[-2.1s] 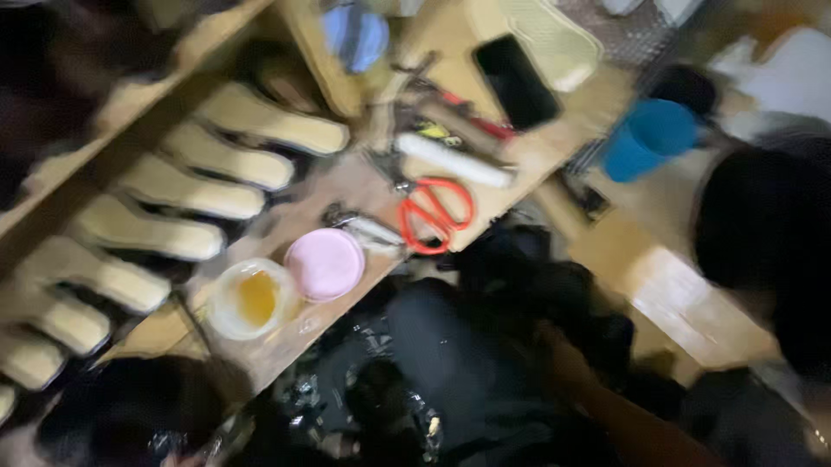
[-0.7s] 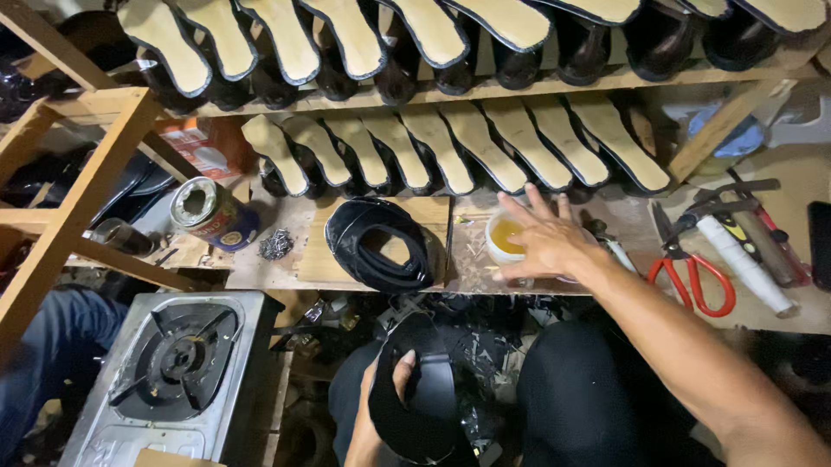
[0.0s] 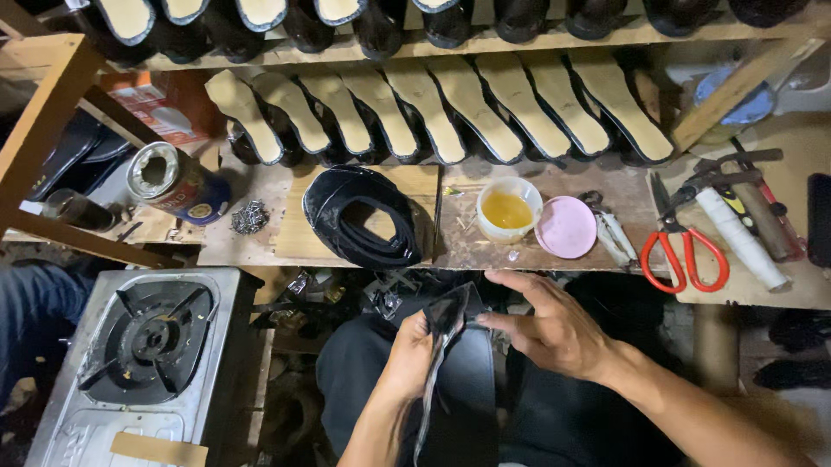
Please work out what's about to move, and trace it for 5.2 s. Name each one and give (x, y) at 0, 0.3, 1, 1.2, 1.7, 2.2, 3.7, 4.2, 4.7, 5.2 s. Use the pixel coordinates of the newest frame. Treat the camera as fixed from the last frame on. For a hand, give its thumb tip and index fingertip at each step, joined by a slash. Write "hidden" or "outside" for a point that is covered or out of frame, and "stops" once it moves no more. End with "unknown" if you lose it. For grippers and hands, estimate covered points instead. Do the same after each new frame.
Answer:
black leather shoe upper: (454, 376) (451, 381) (447, 374) (452, 370) (439, 336) (445, 333) (435, 321) (433, 315) (407, 327) (411, 314)
left hand: (461, 318)/(468, 314) (459, 319)/(459, 320) (443, 314)/(436, 288) (438, 302)/(432, 270) (437, 296)/(444, 286) (451, 285)/(460, 280) (469, 285)/(484, 290) (473, 314)/(481, 327) (451, 316)/(454, 335) (455, 299)/(469, 310)
right hand: (512, 336)/(483, 319) (515, 333)/(484, 327) (508, 353)/(488, 346) (486, 354)/(475, 299) (490, 250)/(503, 212) (517, 269)/(517, 266) (524, 320)/(502, 315) (503, 296)/(491, 261) (501, 240)/(519, 231) (517, 298)/(485, 287)

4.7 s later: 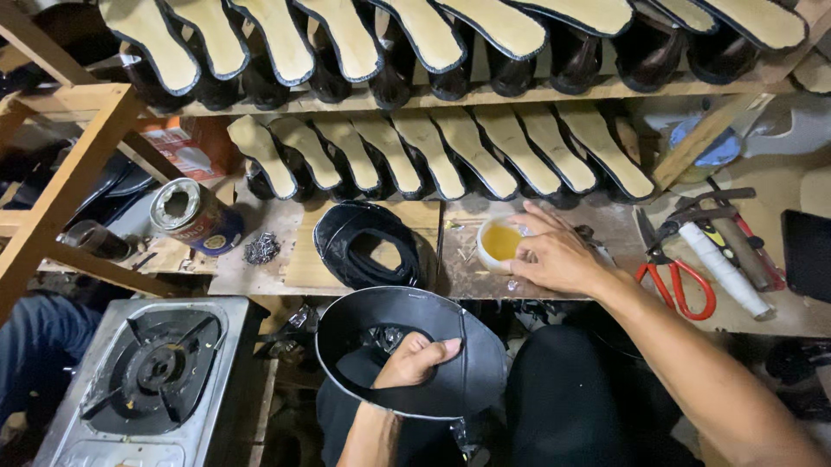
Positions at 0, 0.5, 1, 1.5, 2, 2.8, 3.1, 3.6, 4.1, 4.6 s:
black leather shoe upper: (412, 353) (416, 339) (407, 354) (443, 374) (443, 346) (457, 334) (462, 329) (466, 315) (505, 297) (541, 309)
left hand: (454, 342)/(457, 361) (458, 325)/(472, 336) (438, 307)/(465, 316) (457, 342)/(466, 363) (460, 313)/(472, 328) (467, 293)/(479, 304) (496, 321)/(495, 332) (495, 308)/(508, 301) (521, 285)/(526, 296) (581, 321)/(598, 305)
right hand: (500, 270)/(517, 261) (517, 323)/(487, 312) (508, 366)/(489, 355) (498, 270)/(503, 241) (506, 279)/(510, 278) (523, 339)/(509, 327) (527, 334)/(518, 304) (544, 339)/(527, 329) (573, 377)/(564, 368) (632, 315)/(619, 299)

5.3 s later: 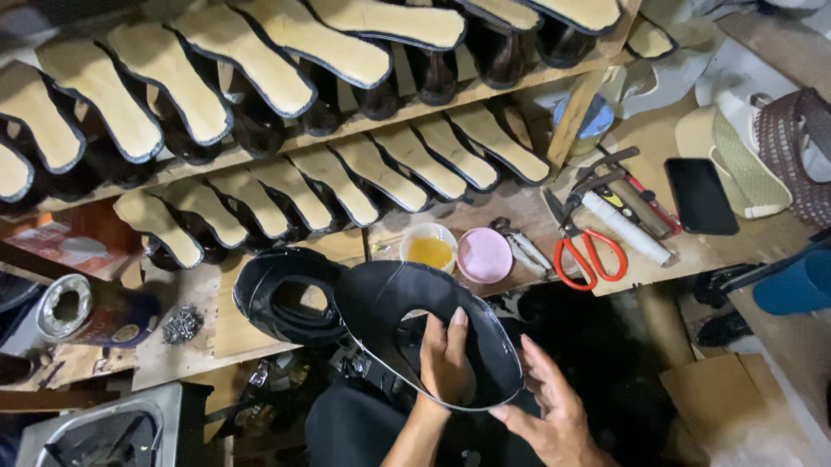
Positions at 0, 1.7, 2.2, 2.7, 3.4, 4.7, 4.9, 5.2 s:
black leather shoe upper: (428, 335) outside outside hidden hidden hidden hidden hidden
black leather shoe upper: (291, 296) (291, 296) (291, 296) (291, 296) (291, 296) (364, 395) (409, 380) (413, 388)
right hand: (499, 411)/(526, 342) outside outside outside (521, 326)/(517, 301) (452, 317)/(444, 304) (453, 331)/(421, 315) (462, 323)/(429, 319)

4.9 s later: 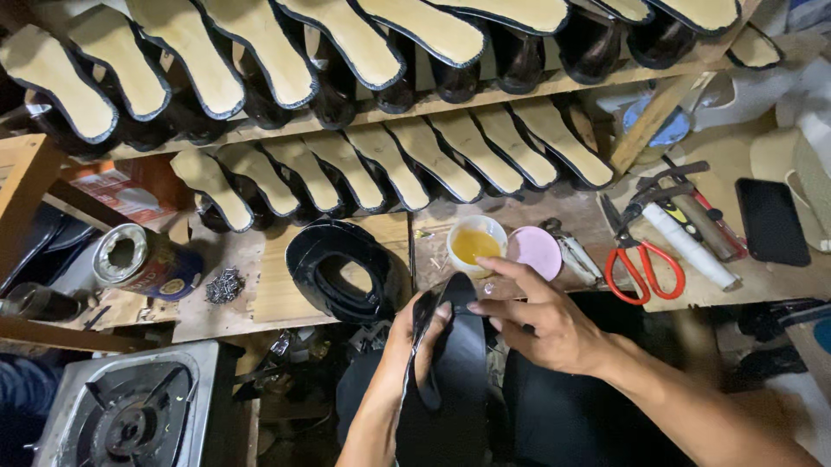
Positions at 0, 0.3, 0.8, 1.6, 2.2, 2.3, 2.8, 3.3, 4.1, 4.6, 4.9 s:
black leather shoe upper: (444, 370) (448, 378) (457, 375) (449, 372) (425, 363) (422, 364) (421, 354) (403, 339) (384, 389) (378, 387) (400, 392)
left hand: (445, 310)/(445, 314) (444, 309)/(451, 305) (447, 299)/(456, 288) (429, 288)/(443, 291) (446, 346)/(458, 349) (444, 347)/(458, 348) (443, 338)/(466, 331) (431, 312)/(448, 309) (432, 350)/(441, 383) (425, 347)/(439, 366) (453, 365)/(466, 373)
right hand: (503, 328)/(474, 307) (511, 321)/(480, 312) (496, 332)/(481, 307) (507, 346)/(487, 339) (484, 283)/(495, 261) (481, 285)/(488, 259) (486, 329)/(452, 310) (490, 352)/(473, 356) (463, 283)/(466, 242) (488, 341)/(469, 320) (503, 323)/(472, 322)

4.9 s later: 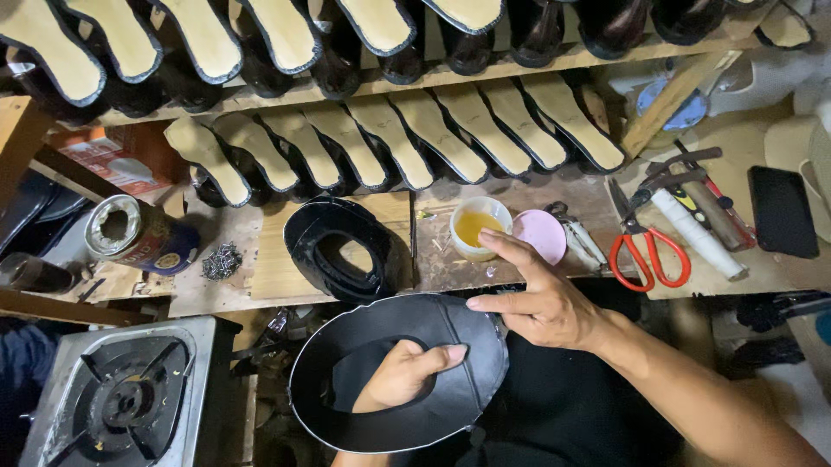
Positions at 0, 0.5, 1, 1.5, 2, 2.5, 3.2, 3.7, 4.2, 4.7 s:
black leather shoe upper: (399, 372) (389, 374) (392, 383) (420, 402) (424, 374) (415, 370) (436, 361) (410, 354) (408, 335) (402, 340)
left hand: (454, 347)/(466, 356) (434, 323)/(451, 349) (450, 348)/(463, 370) (473, 405)/(470, 415) (442, 338)/(461, 372) (433, 331)/(456, 352) (447, 322)/(464, 340) (441, 328)/(442, 336) (437, 316)/(437, 326) (453, 333)/(462, 340)
right hand: (506, 307)/(475, 305) (500, 351)/(482, 347) (511, 338)/(495, 339) (502, 324)/(478, 329) (473, 267)/(473, 227) (486, 338)/(469, 315) (485, 353)/(474, 319) (476, 260)/(489, 253) (492, 353)/(463, 350) (491, 342)/(474, 321)

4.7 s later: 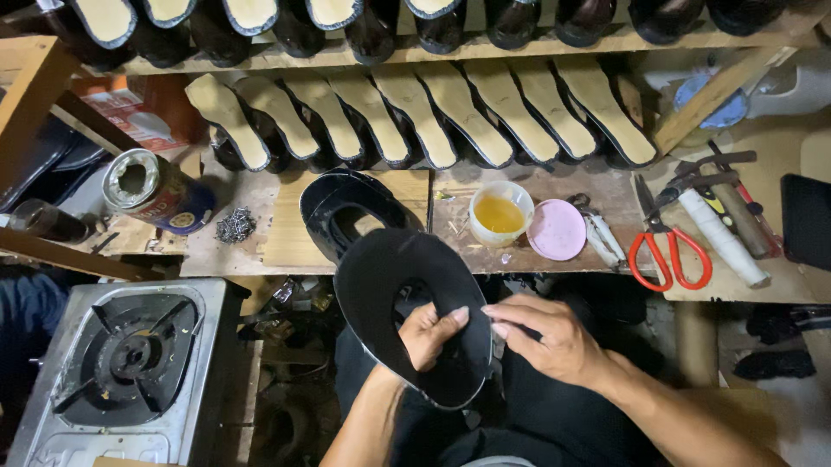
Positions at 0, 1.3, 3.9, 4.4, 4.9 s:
black leather shoe upper: (413, 318) (399, 307) outside hidden hidden
black leather shoe upper: (349, 210) (349, 210) (349, 210) (349, 210) (343, 289)
left hand: (465, 315)/(472, 323) (457, 305)/(469, 306) unknown
right hand: (504, 327)/(489, 305) (531, 346)/(518, 334) outside (656, 370)/(676, 354) (575, 311)/(578, 283)

